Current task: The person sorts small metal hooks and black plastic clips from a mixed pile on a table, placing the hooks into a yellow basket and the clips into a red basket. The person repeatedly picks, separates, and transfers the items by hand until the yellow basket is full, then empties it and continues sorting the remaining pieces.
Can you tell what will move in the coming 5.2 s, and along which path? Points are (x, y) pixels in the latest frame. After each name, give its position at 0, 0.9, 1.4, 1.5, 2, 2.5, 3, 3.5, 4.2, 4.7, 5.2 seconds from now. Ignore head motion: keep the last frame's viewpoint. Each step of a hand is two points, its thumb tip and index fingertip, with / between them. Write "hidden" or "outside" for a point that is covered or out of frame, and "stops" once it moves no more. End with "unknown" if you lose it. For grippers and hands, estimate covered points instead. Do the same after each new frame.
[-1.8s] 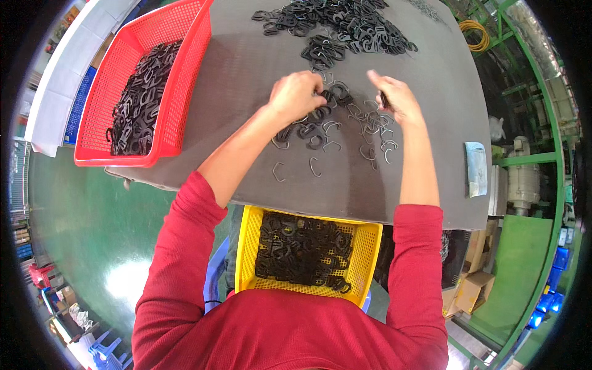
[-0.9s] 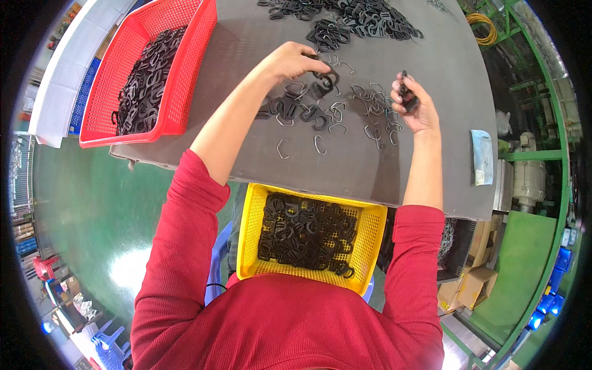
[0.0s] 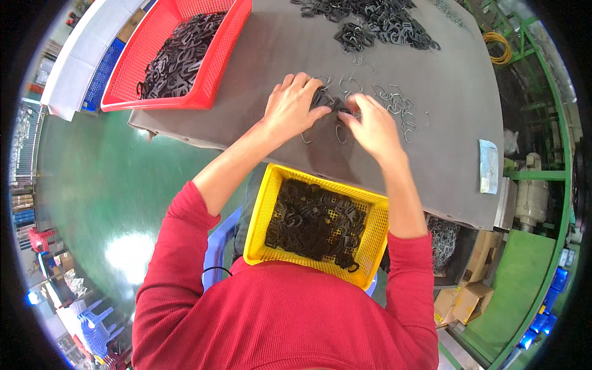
bunch of metal hooks: (393, 106) (393, 106) (393, 106) (393, 106) (345, 102) (379, 126) (460, 220) hidden hidden hidden hidden
pile of black clips and metal hooks: (379, 18) (379, 18) (379, 18) (379, 18) (379, 18) (379, 18) (379, 18) (379, 18) (367, 34) (349, 74) (362, 75)
handful of black plastic clips: (320, 98) (285, 87) hidden hidden hidden hidden hidden hidden hidden hidden hidden
handful of black plastic clips: (344, 107) (315, 92) hidden hidden hidden hidden hidden hidden hidden hidden hidden
left hand: (324, 105)/(318, 91) (292, 94)/(280, 83) (304, 85)/(297, 63) (313, 74)/(304, 51) (323, 93)/(331, 84) (219, 79)/(231, 66) (264, 101)/(273, 94) (291, 47)/(287, 35) (355, 20)/(351, 15) (313, 54)/(314, 47) (348, 121)/(360, 112)
right hand: (342, 118)/(350, 110) (319, 95)/(328, 86) (420, 130)/(434, 119) (405, 114)/(421, 102) (349, 116)/(353, 94) (329, 93)/(334, 76) (455, 181)/(463, 172) (445, 149)/(452, 141) (379, 26)/(386, 19) (382, 89)/(378, 70) (434, 124)/(432, 106)

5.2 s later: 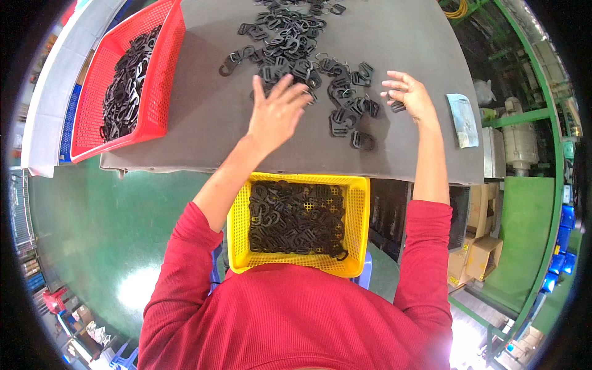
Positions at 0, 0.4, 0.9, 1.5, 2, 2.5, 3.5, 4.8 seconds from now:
left hand: (298, 109)/(307, 97) (344, 141)/(348, 130) (345, 93)/(339, 88) (326, 96)/(327, 89) (342, 82)/(341, 71) (321, 51)/(323, 49) (339, 120)/(344, 101) (295, 127)/(303, 132)
right hand: (392, 90)/(386, 73) (375, 110)/(377, 102) (386, 105)/(387, 104) (378, 98)/(375, 90) (409, 107)/(397, 98) (363, 86)/(367, 62) (375, 120)/(387, 106) (384, 85)/(384, 76)

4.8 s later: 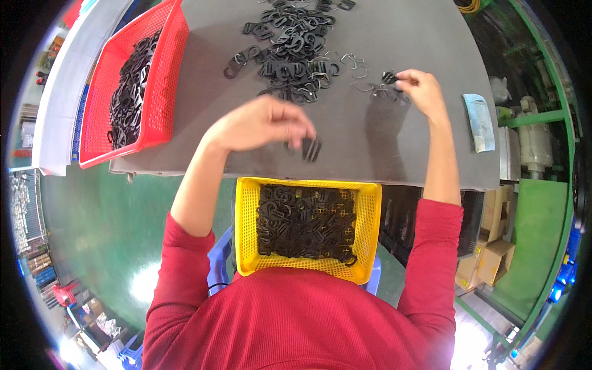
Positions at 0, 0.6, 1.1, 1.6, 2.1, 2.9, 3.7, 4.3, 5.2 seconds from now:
left hand: (302, 134)/(311, 138) (255, 64)/(253, 61) (225, 58)/(232, 58) (270, 105)/(270, 86) (247, 51)/(245, 50) (266, 55)/(265, 51) (252, 113)/(250, 96) (275, 87)/(277, 82) (278, 67)/(280, 51)
right hand: (398, 85)/(398, 76) (309, 84)/(306, 69) (350, 68)/(348, 57) (291, 103)/(286, 84) (283, 65)/(290, 57) (295, 75)/(296, 62) (285, 95)/(291, 88) (301, 104)/(294, 88) (319, 99)/(302, 86)

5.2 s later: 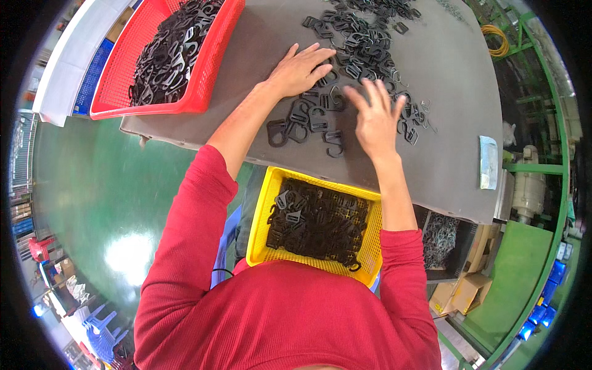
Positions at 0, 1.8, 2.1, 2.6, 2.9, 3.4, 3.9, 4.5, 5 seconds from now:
pile of black clips and metal hooks: (365, 51) (365, 51) (365, 51) (365, 51) (365, 51) (365, 51) (365, 51) (365, 51) (342, 65)
handful of black plastic clips: hidden (421, 105) (433, 112) (445, 118) (407, 112) hidden hidden hidden hidden
black plastic clip: hidden hidden hidden hidden hidden (406, 127) (423, 118) hidden hidden
left hand: (329, 69)/(332, 53) (374, 67)/(373, 65) (365, 72)/(365, 70) (365, 63)/(363, 61) (370, 64)/(369, 61) (362, 48)/(367, 53) (389, 85)/(384, 76) (362, 111)/(367, 101) (320, 61)/(321, 51)
right hand: (361, 109)/(348, 93) (430, 101)/(429, 100) (427, 91)/(424, 94) (439, 99)/(435, 97) (412, 109)/(420, 111) (398, 156)/(405, 144) (421, 124)/(426, 115) (396, 125)/(397, 103) (347, 79)/(346, 62)

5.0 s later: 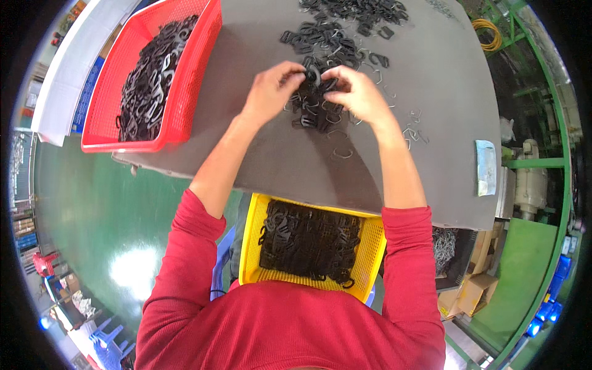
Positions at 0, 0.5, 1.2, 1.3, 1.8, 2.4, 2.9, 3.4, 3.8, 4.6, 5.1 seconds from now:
handful of black plastic clips: hidden (286, 76) (282, 71) (271, 55) (284, 50) (295, 46) (294, 39) hidden hidden hidden hidden
handful of black plastic clips: hidden (374, 92) (357, 77) (362, 71) (381, 59) (393, 84) (350, 45) hidden hidden hidden hidden
handful of black plastic clips: hidden hidden hidden hidden hidden hidden hidden hidden hidden (282, 63) (262, 49)
handful of black plastic clips: hidden hidden hidden hidden hidden hidden hidden hidden (357, 81) (335, 72) (347, 62)
left hand: (300, 78)/(301, 67) (279, 69)/(279, 66) (269, 58)/(272, 60) (260, 42)/(269, 48) (314, 64)/(306, 54) (300, 49)/(279, 38) (300, 43)/(284, 40) (317, 153)/(316, 141) (338, 64)/(328, 46) (291, 60)/(277, 59) (255, 37)/(264, 35)
right hand: (330, 95)/(328, 76) (377, 92)/(372, 82) (354, 76)/(367, 76) (357, 75)/(368, 71) (376, 63)/(386, 58) (394, 75)/(394, 72) (347, 51)/(354, 45) (342, 186)/(338, 165) (350, 86)/(357, 77) (331, 79)/(345, 69) (346, 46)/(345, 46)

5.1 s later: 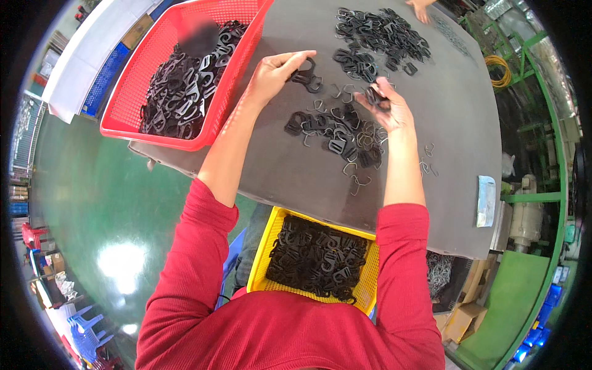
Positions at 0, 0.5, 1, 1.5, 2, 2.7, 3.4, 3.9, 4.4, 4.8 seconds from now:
pile of black clips and metal hooks: (338, 128) (338, 128) (338, 128) (338, 128) (345, 121) (333, 116) hidden hidden hidden hidden
handful of black plastic clips: (303, 70) (294, 121) (264, 108) (295, 232) hidden hidden hidden hidden hidden hidden
handful of black plastic clips: (376, 95) (309, 89) (278, 85) (333, 232) hidden hidden hidden hidden hidden hidden
handful of black plastic clips: hidden hidden hidden hidden hidden (324, 102) (318, 119) (328, 101) hidden hidden
handful of black plastic clips: hidden hidden hidden hidden hidden (339, 101) (364, 116) (367, 129) (407, 156) hidden
left hand: (299, 58)/(306, 56) (298, 122)/(282, 107) (269, 102)/(257, 108) (294, 239)/(300, 224) (348, 111)/(342, 100) (324, 99)/(303, 90) (324, 119)/(321, 110) (320, 95)/(324, 103) (360, 171)/(353, 178) (297, 95)/(287, 74)
right hand: (378, 80)/(377, 80) (308, 87)/(318, 81) (280, 91)/(289, 78) (323, 246)/(327, 221) (371, 158)/(374, 145) (338, 102)/(354, 99) (367, 115)/(373, 115) (368, 127)/(377, 120) (403, 158)/(409, 160) (421, 168)/(441, 158)

